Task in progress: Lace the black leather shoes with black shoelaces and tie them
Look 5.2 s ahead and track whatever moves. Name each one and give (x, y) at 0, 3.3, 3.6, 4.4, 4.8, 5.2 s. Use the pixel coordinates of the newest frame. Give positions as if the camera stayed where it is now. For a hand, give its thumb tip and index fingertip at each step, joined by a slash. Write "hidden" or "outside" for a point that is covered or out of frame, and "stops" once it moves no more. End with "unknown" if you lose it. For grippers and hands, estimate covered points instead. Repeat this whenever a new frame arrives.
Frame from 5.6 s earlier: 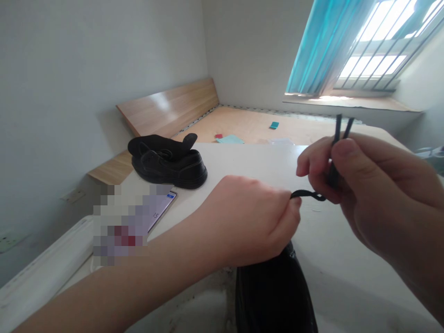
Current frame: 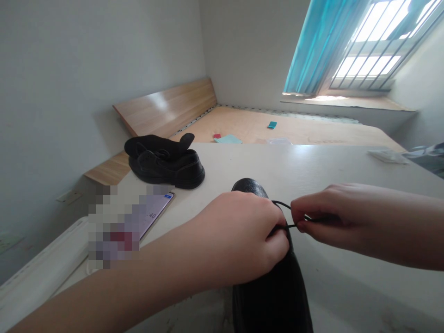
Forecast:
black leather shoe: (272, 279) (276, 278) (271, 273) (267, 271) (267, 271) (266, 266)
black shoelace: (289, 225) (287, 217) (285, 195) (290, 232) (283, 212) (256, 209)
left hand: (280, 235)/(267, 251) (280, 226)/(277, 240) (285, 206)/(278, 224) (294, 203)/(303, 231) (283, 189)/(264, 219) (265, 179)/(250, 208)

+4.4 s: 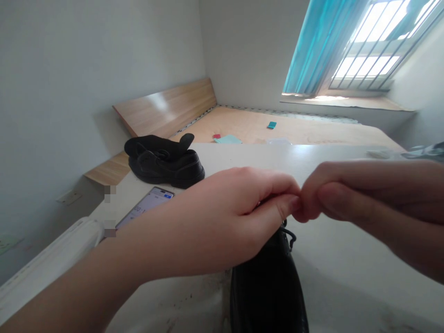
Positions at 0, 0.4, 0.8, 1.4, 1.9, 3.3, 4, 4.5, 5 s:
black leather shoe: (265, 270) (265, 270) (265, 265) (264, 266) (263, 266) (260, 261) stops
black shoelace: (289, 231) (282, 211) (255, 208) (248, 210) (246, 219) (263, 222) (257, 211) (257, 211) (267, 212)
left hand: (292, 202)/(301, 230) (281, 188)/(263, 219) (263, 179)/(248, 207) (240, 196)/(221, 218) (232, 219)/(215, 240) (222, 209)/(221, 219) (222, 207)/(222, 214) (228, 199)/(222, 205) (228, 201)/(227, 203)
right hand: (303, 188)/(307, 218) (286, 191)/(304, 212) (266, 224)/(268, 240) (244, 223)/(248, 229) (255, 226)/(250, 228) (303, 212)/(335, 224) (262, 226)/(290, 246) (260, 230)/(290, 243) (264, 193)/(296, 219)

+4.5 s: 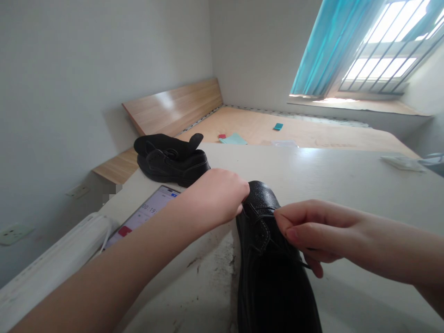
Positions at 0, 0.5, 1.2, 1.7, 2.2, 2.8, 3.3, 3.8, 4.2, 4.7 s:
black leather shoe: (274, 266) (274, 267) (267, 265) (263, 265) (266, 266) (264, 271) (257, 280) (255, 285) (253, 284) (250, 278)
black shoelace: (271, 216) (281, 218) (275, 232) (250, 197) (250, 195) (245, 202) (236, 215) (232, 217) (232, 217) (245, 178)
left hand: (238, 202)/(232, 208) (238, 204)/(237, 206) (250, 185)/(247, 184) (251, 194)/(248, 184) (245, 177)/(253, 181) (251, 195)/(247, 190) (249, 187)/(237, 205) (244, 200)/(236, 204) (245, 198)/(241, 192) (260, 150)/(259, 168)
right hand: (278, 238)/(310, 254) (282, 199)/(316, 229) (263, 201)/(268, 214) (267, 222)/(247, 226) (273, 225)/(256, 237) (270, 228)/(251, 241) (273, 252)/(249, 271) (266, 263)/(241, 282) (260, 263)/(235, 277) (255, 270)/(225, 262)

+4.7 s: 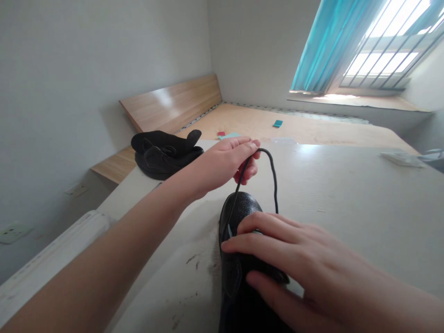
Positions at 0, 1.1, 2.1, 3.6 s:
black leather shoe: (246, 273) (256, 284) stops
black shoelace: (243, 174) (242, 213) (277, 236) (295, 225)
left hand: (258, 145)/(257, 163) (279, 171)/(274, 193) (299, 173)/(284, 191) (335, 169)/(333, 186)
right hand: (252, 266)/(222, 258) (293, 279)/(300, 276) (303, 198)/(300, 223) (289, 218)/(280, 268)

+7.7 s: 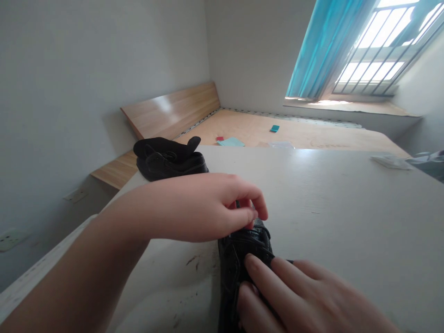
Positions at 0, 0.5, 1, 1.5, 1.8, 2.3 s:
black shoelace: (253, 240) (273, 258) (281, 264) (284, 265) stops
left hand: (252, 218)/(261, 227) (234, 240)/(233, 250) (260, 249)/(252, 248) (267, 251)/(254, 252) (261, 244)/(250, 253) unknown

